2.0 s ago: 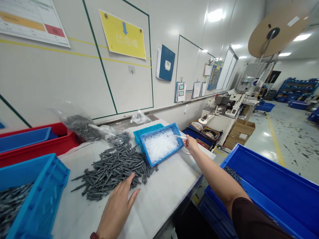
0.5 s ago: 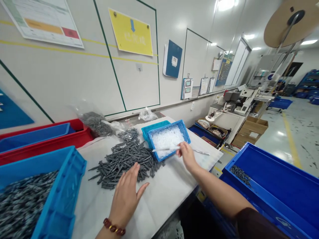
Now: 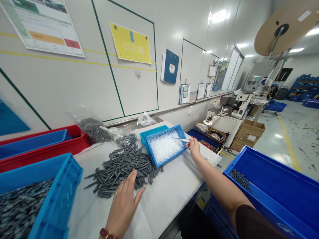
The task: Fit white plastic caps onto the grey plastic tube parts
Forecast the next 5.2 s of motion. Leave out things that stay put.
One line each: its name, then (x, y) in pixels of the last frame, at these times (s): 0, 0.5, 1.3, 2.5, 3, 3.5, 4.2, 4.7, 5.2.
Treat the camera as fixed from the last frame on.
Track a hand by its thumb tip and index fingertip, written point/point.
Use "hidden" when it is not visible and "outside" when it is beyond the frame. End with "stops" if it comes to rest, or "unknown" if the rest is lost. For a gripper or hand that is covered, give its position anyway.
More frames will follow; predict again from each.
thin metal rod with white caps: (183, 140) (182, 139) (176, 144) (149, 185) (185, 144) (182, 138) (181, 137) (179, 137) (172, 149)
left hand: (143, 187)/(137, 170) (143, 187)/(138, 170) (141, 186)/(139, 176) (147, 189)/(143, 192) (144, 189)/(139, 173) (143, 188)/(139, 173) (142, 188)/(140, 173) (143, 188)/(140, 173) (141, 187)/(140, 179)
right hand: (190, 136)/(189, 141) (188, 136)/(187, 139) (182, 141)/(183, 145) (152, 174)/(155, 181) (193, 139)/(191, 145) (189, 134)/(189, 139) (187, 133)/(186, 138) (184, 132)/(184, 137) (179, 141)/(180, 147)

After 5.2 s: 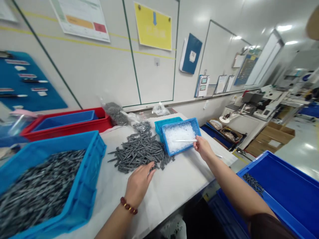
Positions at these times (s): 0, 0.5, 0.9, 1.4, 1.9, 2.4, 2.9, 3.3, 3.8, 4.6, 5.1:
thin metal rod with white caps: (186, 141) (163, 161) (155, 159) (149, 164) (152, 163) (154, 163) (155, 164) (155, 166) stops
grey plastic tube part: hidden hidden hidden hidden hidden (139, 165) (143, 167) (147, 168) stops
left hand: (155, 170)/(154, 163) (157, 170)/(154, 175) (150, 167)/(152, 166) (137, 169)/(138, 169) (130, 171)/(133, 172) (138, 162)/(138, 162) (144, 166)/(144, 167) (146, 168)/(148, 169) (148, 169)/(151, 168) stops
right hand: (195, 134)/(194, 140) (167, 150)/(169, 155) (156, 150)/(157, 152) (146, 167)/(144, 163) (152, 165)/(148, 164) (153, 165)/(154, 167) (154, 166)/(156, 169) (153, 168)/(156, 169) stops

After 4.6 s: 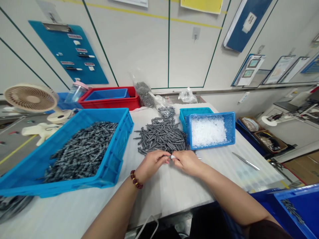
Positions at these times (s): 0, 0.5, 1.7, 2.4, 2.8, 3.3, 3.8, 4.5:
grey plastic tube part: (167, 157) (167, 157) hidden (168, 167) stops
grey plastic tube part: hidden hidden (152, 152) (162, 155) (167, 157) stops
left hand: (167, 157)/(171, 156) (167, 157)/(171, 157) (155, 151)/(152, 157) (166, 155)/(168, 154) (168, 158)/(172, 154) (169, 161)/(173, 155) (168, 159)/(170, 159) (168, 159)/(169, 160)

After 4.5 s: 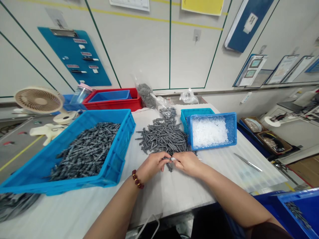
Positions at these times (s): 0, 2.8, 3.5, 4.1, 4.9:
thin metal rod with white caps: (173, 159) hidden (176, 150) (176, 151) (173, 160)
grey plastic tube part: hidden hidden (161, 153) (157, 151) (165, 159)
left hand: (169, 159)/(171, 160) (166, 165)/(170, 164) (166, 153)/(168, 152) (163, 151)/(166, 148) (168, 160)/(172, 159)

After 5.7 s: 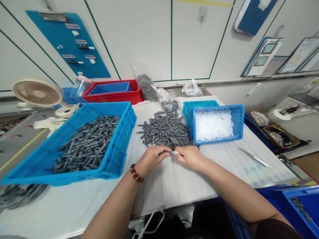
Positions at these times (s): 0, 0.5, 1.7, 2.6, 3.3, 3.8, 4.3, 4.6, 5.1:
grey plastic tube part: hidden hidden (157, 146) (164, 153) (164, 153) (164, 152) (161, 149) hidden hidden
grey plastic tube part: hidden hidden hidden hidden hidden hidden hidden (148, 144) (156, 145)
left hand: (169, 154)/(172, 153) (169, 154)/(171, 152) (163, 145)/(165, 145) (170, 153)/(172, 151) (170, 153)/(172, 153) (170, 152)/(173, 152) (168, 149)/(169, 149) (157, 142)/(152, 146) (161, 145)/(162, 145)
right hand: (175, 156)/(177, 158) (174, 154)/(179, 156) (177, 151)/(178, 154) (174, 155)/(177, 157) (174, 154)/(178, 157) (173, 153)/(178, 157) (175, 152)/(180, 155) (175, 153)/(173, 152) (176, 153)/(176, 155)

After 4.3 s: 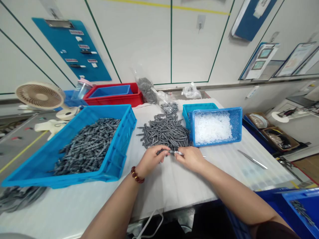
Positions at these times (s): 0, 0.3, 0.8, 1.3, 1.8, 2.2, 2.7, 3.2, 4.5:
grey plastic tube part: hidden (148, 145) (156, 146) (162, 152) (165, 155) (162, 152) (162, 154) (159, 150) hidden
left hand: (167, 150)/(169, 150) (157, 143)/(152, 147) (161, 146)/(162, 146) (167, 152)/(170, 151) (170, 155)/(173, 154) (167, 153)/(171, 152) (168, 154)/(172, 154) (165, 148)/(166, 150) (164, 149)/(165, 148)
right hand: (175, 154)/(180, 156) (174, 154)/(173, 153) (176, 154)/(176, 157) (176, 155)/(177, 157) (173, 156)/(179, 159) (176, 156)/(175, 158) (173, 155)/(178, 159) (174, 154)/(180, 158) (176, 153)/(177, 156)

